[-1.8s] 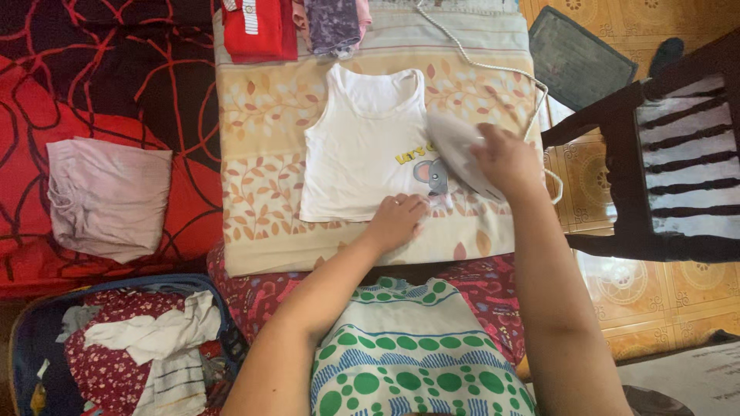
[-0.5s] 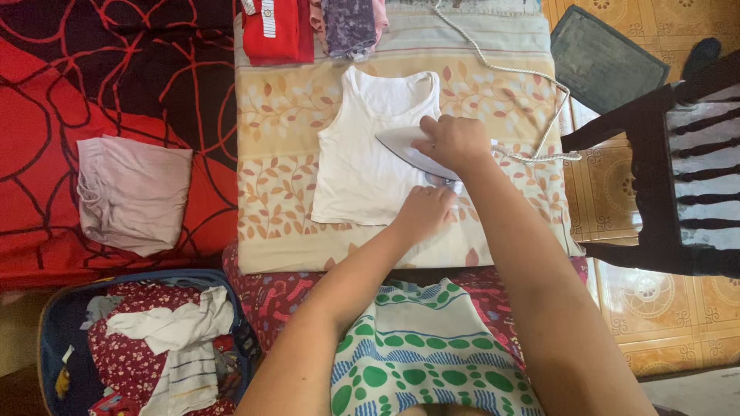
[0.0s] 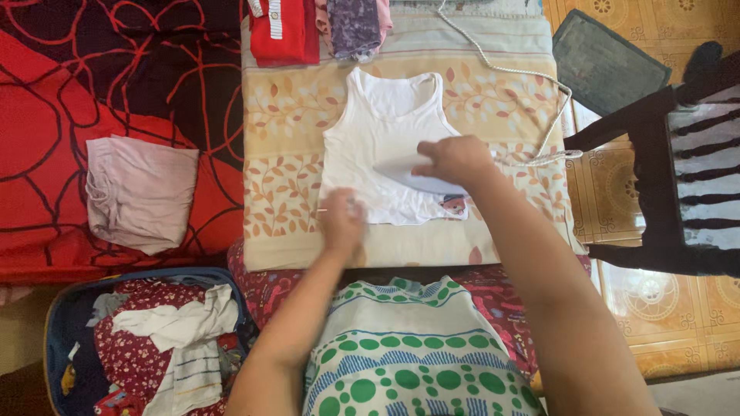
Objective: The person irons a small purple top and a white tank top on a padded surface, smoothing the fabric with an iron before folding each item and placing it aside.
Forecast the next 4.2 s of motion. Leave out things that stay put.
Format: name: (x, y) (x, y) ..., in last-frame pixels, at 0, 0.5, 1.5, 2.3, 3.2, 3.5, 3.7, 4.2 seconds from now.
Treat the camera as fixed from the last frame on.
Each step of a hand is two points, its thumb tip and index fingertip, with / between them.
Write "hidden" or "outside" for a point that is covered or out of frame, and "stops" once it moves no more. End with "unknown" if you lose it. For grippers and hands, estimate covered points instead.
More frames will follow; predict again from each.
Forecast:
white electric iron: (428, 171) (427, 193) (384, 143) (391, 167) (373, 170) (390, 216) (397, 231) (364, 179)
left hand: (359, 207)/(353, 193) (340, 196)/(325, 180) (330, 209)/(326, 193) (327, 205)/(325, 195) (324, 211)/(324, 196) stops
right hand: (416, 173)/(430, 157) (412, 198)/(428, 180) (384, 131)/(380, 108) (388, 158)/(382, 134) (367, 157)/(359, 134) (392, 211)/(374, 191) (403, 235)/(381, 213) (355, 165)/(345, 141)

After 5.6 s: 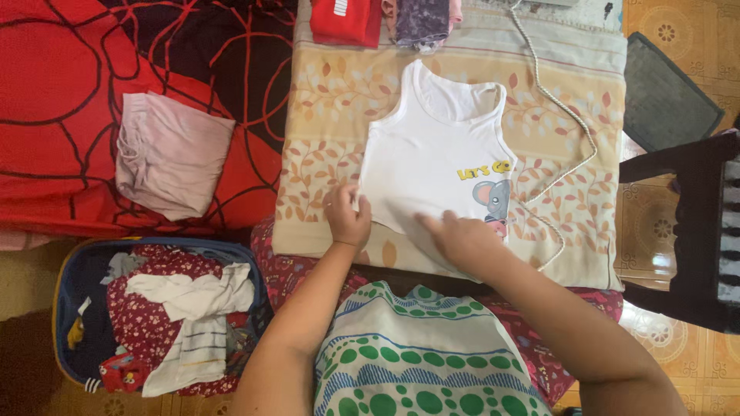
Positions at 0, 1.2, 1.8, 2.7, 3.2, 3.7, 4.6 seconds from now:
white electric iron: (434, 231) (499, 210) (482, 130) (485, 145) (489, 236) (474, 185) (509, 201)
left hand: (360, 197)/(354, 185) (413, 215)/(413, 194) (418, 220)/(414, 195) (417, 220)/(413, 194) (417, 221)/(414, 195) (418, 221)/(414, 195) (415, 217)/(407, 193)
right hand: (438, 238)/(420, 214) (497, 204)/(498, 179) (491, 110)/(502, 83) (488, 130)/(495, 105) (487, 232)/(482, 205) (474, 174)/(477, 148) (508, 191)/(512, 167)

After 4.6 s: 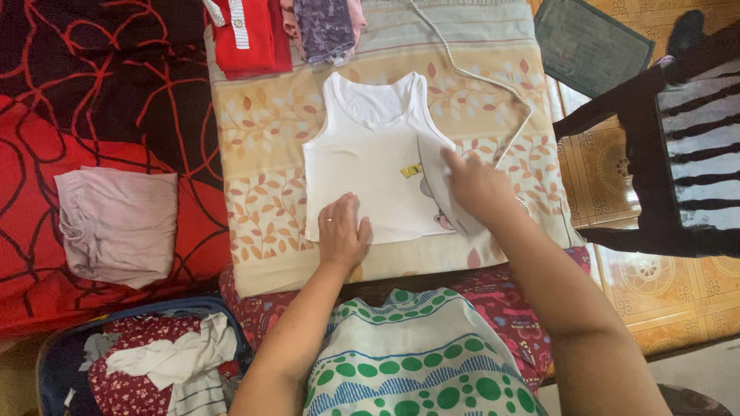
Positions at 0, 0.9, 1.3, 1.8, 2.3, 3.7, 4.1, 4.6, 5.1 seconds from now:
white electric iron: (452, 185) (450, 206) (425, 182) (422, 179) (420, 210) (436, 179) (385, 175) (362, 119) (351, 194)
left hand: (367, 220)/(354, 198) (390, 235)/(390, 222) (416, 233)/(422, 221) (420, 232)/(427, 219) (324, 204)/(308, 192) (326, 210)/(317, 198) (325, 210)/(314, 197) (324, 213)/(314, 200) (317, 207)/(302, 191)
right hand: (449, 176)/(448, 151) (445, 200)/(436, 178) (421, 178)/(428, 161) (422, 171)/(421, 161) (418, 224)/(422, 202) (428, 175)/(451, 163) (376, 176)/(396, 160) (354, 105)/(369, 86) (340, 193)/(351, 175)

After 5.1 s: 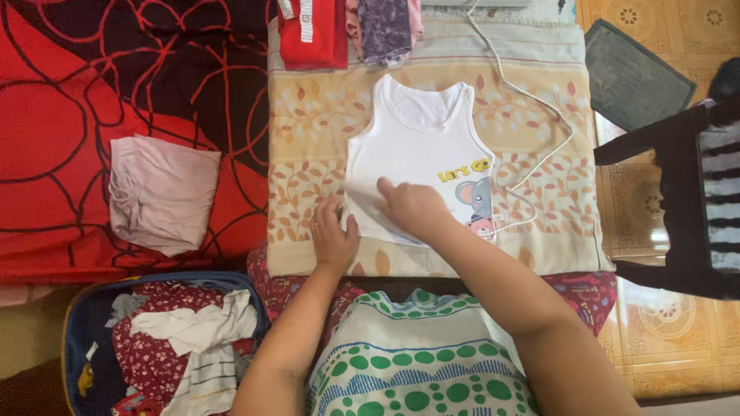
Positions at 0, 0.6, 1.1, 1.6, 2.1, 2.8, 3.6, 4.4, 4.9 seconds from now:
white electric iron: (391, 210) (492, 203) (543, 178) stops
white tank top with cartoon print: (419, 164) (419, 164) (419, 164) (400, 169) (385, 166) (404, 218) (411, 119) (410, 102) (416, 143)
left hand: (352, 218)/(339, 201) (369, 231)/(362, 216) (367, 236)/(361, 223) (432, 224)/(423, 203) (406, 203)/(408, 200) (351, 219)/(373, 205) (322, 135)/(335, 128) (311, 97)/(317, 95) (343, 174)/(334, 155)
right hand: (378, 207)/(390, 190) (484, 189)/(501, 179) (513, 156)/(516, 134) (450, 210)/(454, 186) (436, 228)/(436, 215) (477, 233)/(475, 219) (510, 153)/(511, 139) (497, 79)/(505, 62) (496, 190)/(492, 169)

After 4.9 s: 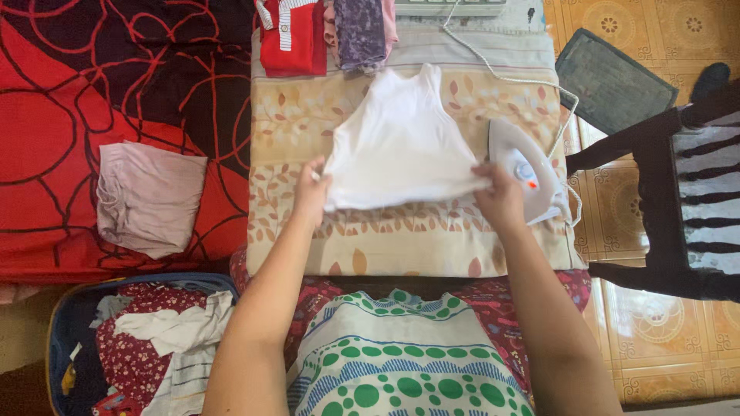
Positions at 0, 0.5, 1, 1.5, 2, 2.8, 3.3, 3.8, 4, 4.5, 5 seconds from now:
white electric iron: (524, 171) (524, 171) (522, 170) (427, 193) (397, 137) (443, 219) (436, 138) (446, 195) (463, 229) (409, 185) (397, 189)
white tank top with cartoon print: (402, 144) (413, 172) (407, 172) stops
left hand: (332, 176)/(324, 157) (351, 219)/(338, 191) (357, 195)/(343, 170) (362, 183)/(350, 158) (360, 190)/(347, 164) (362, 190)/(345, 163) (362, 193)/(344, 165) (359, 192)/(344, 166) (358, 191)/(342, 165) (357, 196)/(343, 166) (356, 222)/(340, 190)
right hand: (482, 191)/(477, 172) (487, 230)/(482, 221) (525, 150)/(528, 131) (429, 187)/(425, 167) (394, 123)/(393, 104) (442, 221)/(441, 199) (439, 129)/(445, 103) (449, 194)/(447, 165) (465, 229)/(464, 200) (411, 181)/(402, 160) (395, 186)/(402, 168)

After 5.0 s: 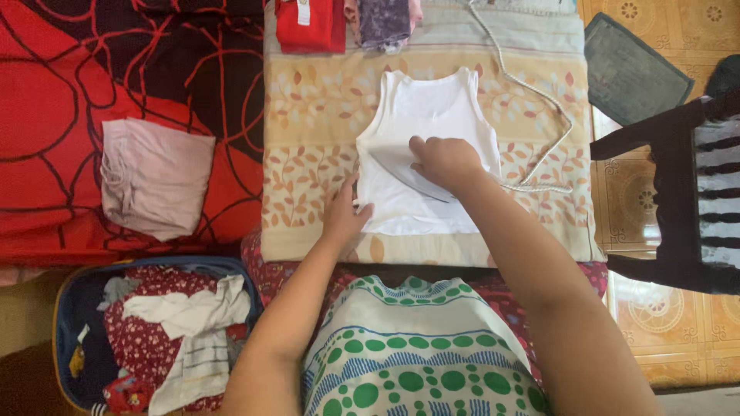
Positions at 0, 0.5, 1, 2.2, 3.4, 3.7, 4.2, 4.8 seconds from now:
white electric iron: (419, 171) (440, 218) (405, 212) (476, 215) (461, 222) (514, 208) (562, 176) (557, 173)
left hand: (372, 206)/(356, 172) (359, 218)/(345, 182) (361, 222)/(345, 185) (405, 212)/(396, 182) (398, 213)/(388, 182) (397, 213)/(388, 183) (397, 213)/(387, 184) (386, 193)/(377, 162)
right hand: (414, 168)/(422, 150) (432, 220)/(444, 202) (397, 211)/(407, 193) (466, 208)/(485, 198) (452, 227)/(443, 205) (512, 199)/(511, 181) (521, 177)/(523, 154) (390, 229)/(404, 170)

